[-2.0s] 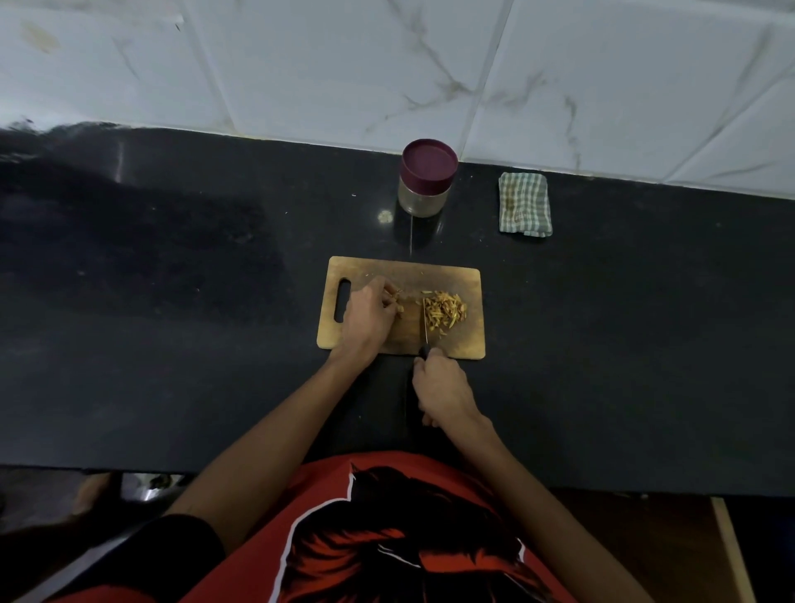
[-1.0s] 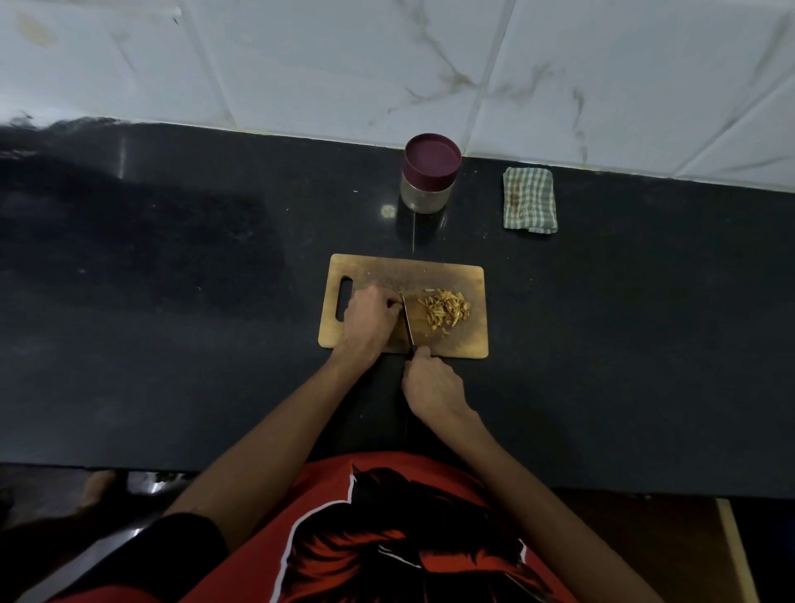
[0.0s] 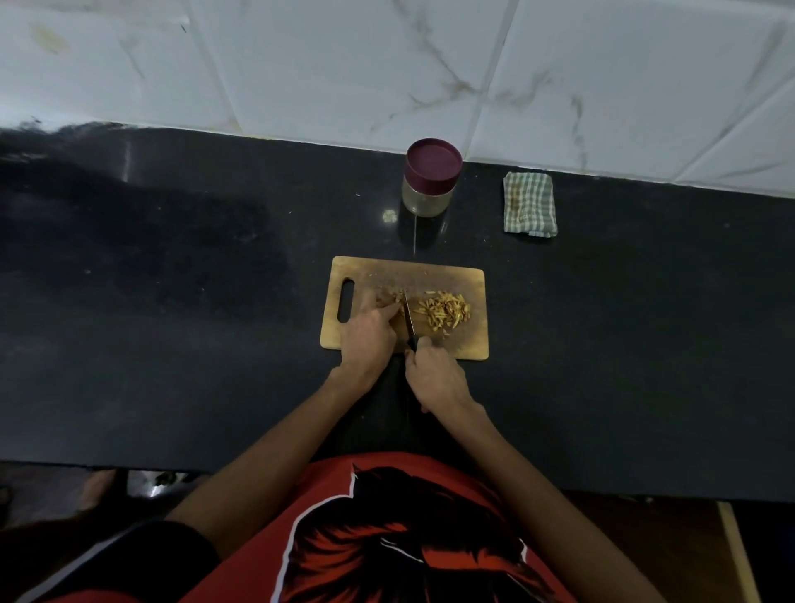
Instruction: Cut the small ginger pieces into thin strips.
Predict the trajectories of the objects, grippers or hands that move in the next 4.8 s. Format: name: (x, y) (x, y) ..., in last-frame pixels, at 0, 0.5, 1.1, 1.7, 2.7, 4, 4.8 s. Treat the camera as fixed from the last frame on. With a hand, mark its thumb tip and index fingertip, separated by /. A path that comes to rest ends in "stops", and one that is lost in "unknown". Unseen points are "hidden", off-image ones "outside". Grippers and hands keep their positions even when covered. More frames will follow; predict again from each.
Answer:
small knife with black handle: (412, 336) (415, 341) (421, 343) (417, 335) (433, 333) (450, 325) (497, 320)
left hand: (381, 318)/(398, 304) (380, 328)/(398, 307) (379, 325)/(396, 305) (381, 319)/(395, 295) (382, 327)/(398, 303) (397, 313)/(408, 284) (453, 316)/(465, 278)
right hand: (406, 348)/(413, 358) (414, 354)/(420, 361) (414, 360)/(420, 368) (410, 347)/(417, 357) (424, 350)/(431, 357) (460, 341)/(463, 344) (524, 336)/(523, 336)

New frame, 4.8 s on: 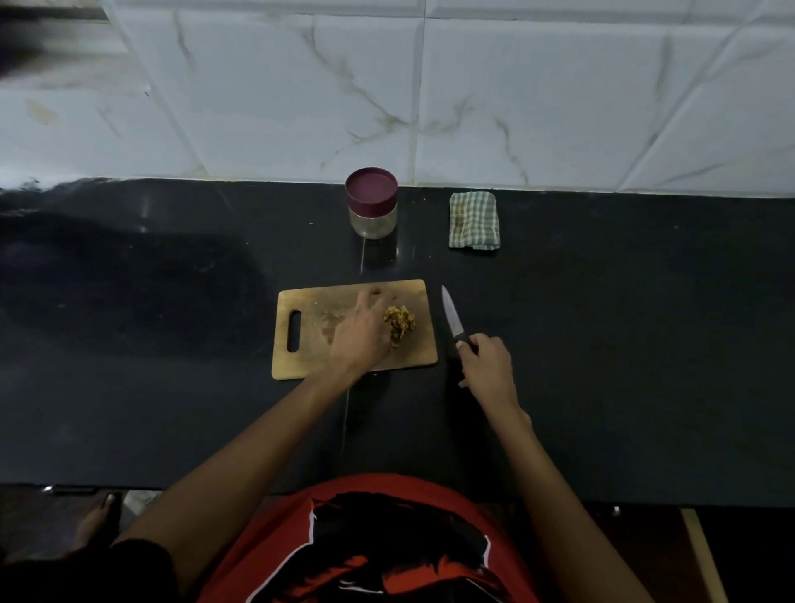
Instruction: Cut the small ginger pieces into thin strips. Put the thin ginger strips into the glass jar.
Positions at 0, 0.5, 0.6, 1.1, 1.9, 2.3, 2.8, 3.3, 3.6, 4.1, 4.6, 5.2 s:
small knife with black handle: (461, 336) (475, 319) (475, 320) (482, 312) (490, 320) stops
clear glass jar: (373, 220) (373, 220) (373, 220) (373, 220) (362, 223) (324, 240) (319, 307) (327, 323) (327, 323) (327, 324) (341, 350) (363, 356)
maroon jar lid: (371, 190) (371, 190) (371, 190) (371, 190) (356, 180) (336, 213) (336, 306) (338, 317) (336, 316) (330, 316) (347, 355) (449, 403)
left hand: (384, 326)/(394, 290) (409, 316)/(412, 283) (409, 317)/(413, 284) (374, 314)/(380, 280) (326, 243)/(324, 211) (286, 241)/(290, 240) (307, 272)/(319, 269) (318, 285)/(339, 299) (319, 285)/(340, 299) (317, 287)/(338, 298) (334, 317)/(353, 323) (351, 322)/(367, 333)
right hand: (458, 343)/(460, 344) (477, 323)/(486, 321) (477, 324)/(487, 322) (454, 308)/(471, 301) (340, 200)/(372, 168) (326, 215)/(366, 194) (340, 288)/(354, 288) (349, 311)/(370, 280) (343, 309)/(373, 278) (346, 317)/(378, 280) (355, 342)/(382, 316) (440, 419)/(480, 362)

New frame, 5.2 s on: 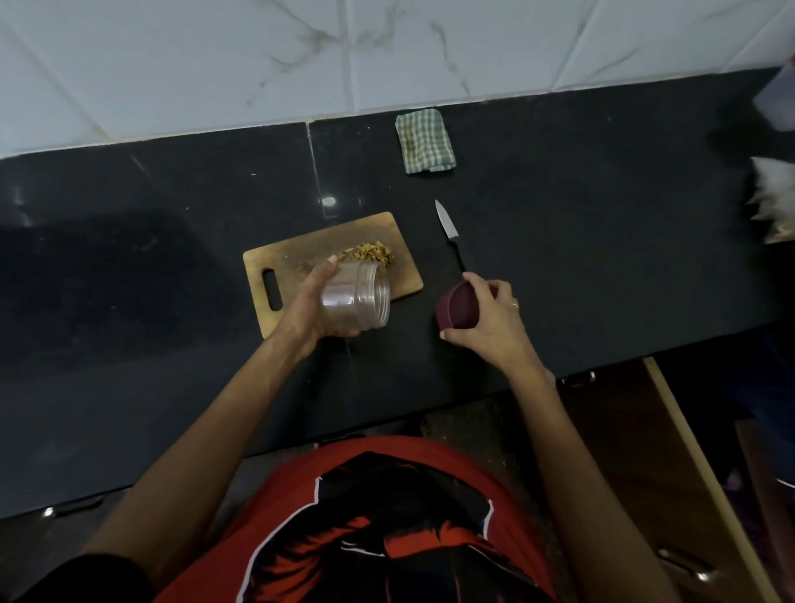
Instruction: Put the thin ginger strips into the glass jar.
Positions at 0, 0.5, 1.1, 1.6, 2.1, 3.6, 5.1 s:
clear glass jar: (354, 296) (357, 297) (300, 257) (269, 261) (264, 261) (294, 256) (294, 255)
maroon jar lid: (458, 311) (464, 324) (390, 275) stops
pile of thin ginger strips: (369, 254) (369, 254) (369, 254) (369, 254) (375, 253) (361, 262) (353, 265)
left hand: (339, 260)/(353, 271) (339, 262)/(354, 272) (258, 250)/(265, 242) (300, 288)/(248, 240) (302, 283)/(247, 243) (325, 281)/(272, 237) (324, 279)/(272, 235)
right hand: (442, 335)/(467, 275) (436, 325)/(455, 272) (297, 283)/(309, 202) (295, 264)/(295, 209) (336, 275)/(304, 258) (372, 240)/(366, 229) (360, 265)/(348, 257)

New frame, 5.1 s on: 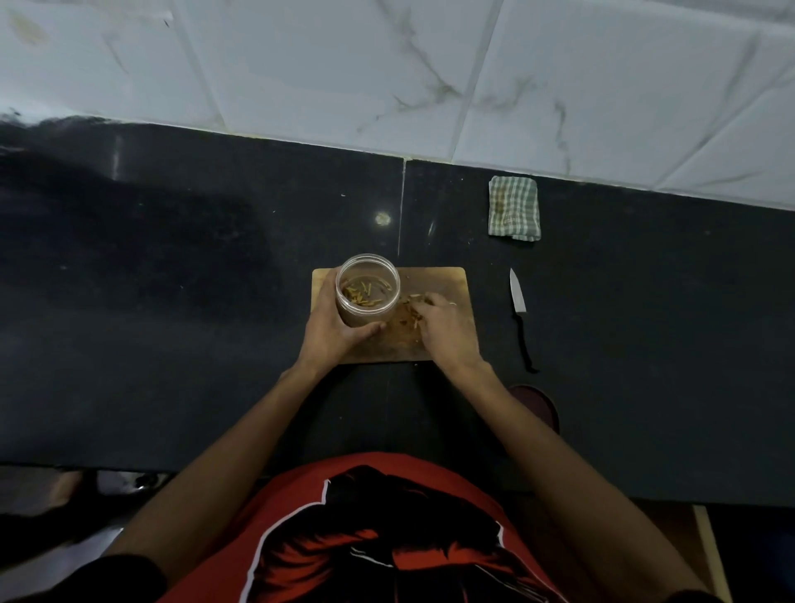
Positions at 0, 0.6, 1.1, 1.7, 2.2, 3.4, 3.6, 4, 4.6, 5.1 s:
pile of thin ginger strips: (416, 313) (426, 314) (363, 291) stops
right hand: (423, 315)/(412, 303) (443, 295)/(440, 283) (372, 269)/(363, 260) (443, 347)/(454, 322) (439, 303)/(432, 295) (442, 307)/(439, 298) (439, 303)/(439, 294) (388, 259)/(385, 249) (435, 275)/(419, 260) (418, 325)/(396, 293)

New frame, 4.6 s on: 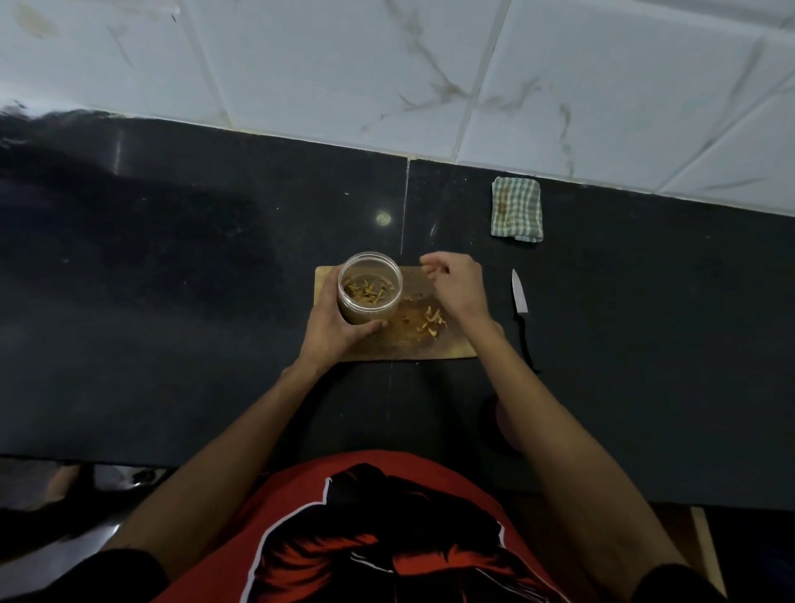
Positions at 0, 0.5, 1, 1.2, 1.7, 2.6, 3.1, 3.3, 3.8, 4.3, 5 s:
right hand: (438, 274)/(423, 260) (420, 324)/(399, 292) (431, 335)/(405, 309) (433, 328)/(410, 302) (457, 332)/(427, 310) (451, 319)/(439, 311) (447, 326)/(436, 315) (454, 312)/(441, 298) (431, 340)/(413, 315) (428, 338)/(417, 339) (386, 264)/(382, 248)

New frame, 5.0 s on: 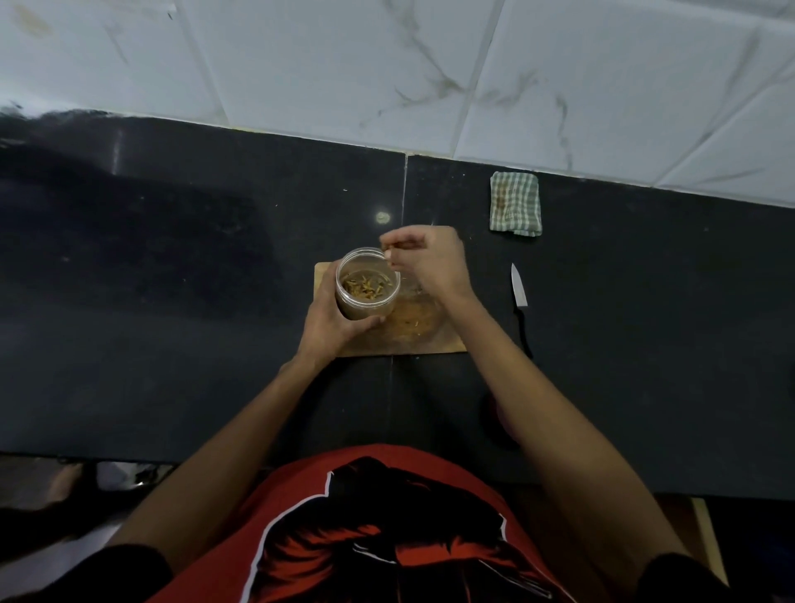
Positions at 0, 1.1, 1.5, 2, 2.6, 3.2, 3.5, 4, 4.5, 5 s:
clear glass jar: (366, 285) (395, 298) (445, 338) (446, 342) (385, 278) (369, 253) (384, 247) (382, 259) stops
maroon jar lid: (508, 420) (508, 420) (527, 423) (531, 416) (454, 288) (418, 238) (435, 234) (436, 249) stops
pile of thin ginger strips: (366, 286) (395, 300) (444, 340) (446, 346) (369, 293) (363, 263) (380, 258) (380, 269) stops
left hand: (387, 318)/(353, 261) (412, 336)/(390, 271) (442, 377)/(437, 301) (452, 383)/(436, 302) (394, 323)/(371, 240) (388, 292)/(364, 210) (407, 286)/(383, 203) (406, 299)/(387, 216) stops
right hand: (385, 258)/(381, 243) (415, 277)/(409, 262) (487, 411)/(511, 363) (494, 419)/(523, 361) (425, 293)/(432, 225) (405, 264)/(393, 195) (421, 202)/(433, 208) (424, 275)/(422, 204) (430, 257)/(439, 204) (428, 249)/(430, 208)

